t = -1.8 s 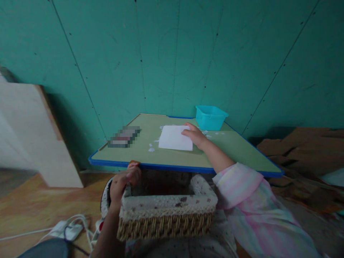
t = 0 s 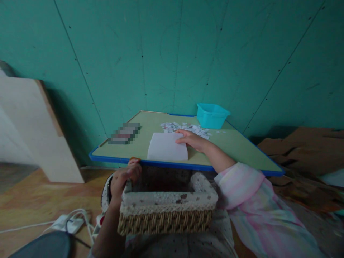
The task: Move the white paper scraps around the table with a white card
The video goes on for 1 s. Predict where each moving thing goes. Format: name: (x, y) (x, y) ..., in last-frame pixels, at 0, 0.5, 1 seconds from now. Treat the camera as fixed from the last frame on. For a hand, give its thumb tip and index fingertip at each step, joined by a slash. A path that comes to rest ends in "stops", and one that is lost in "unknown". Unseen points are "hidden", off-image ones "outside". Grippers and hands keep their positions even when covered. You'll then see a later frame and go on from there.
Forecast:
white card: (168, 147) (169, 139) (169, 147)
right hand: (175, 143)/(174, 137) (179, 136)/(178, 129) (179, 141)/(176, 133)

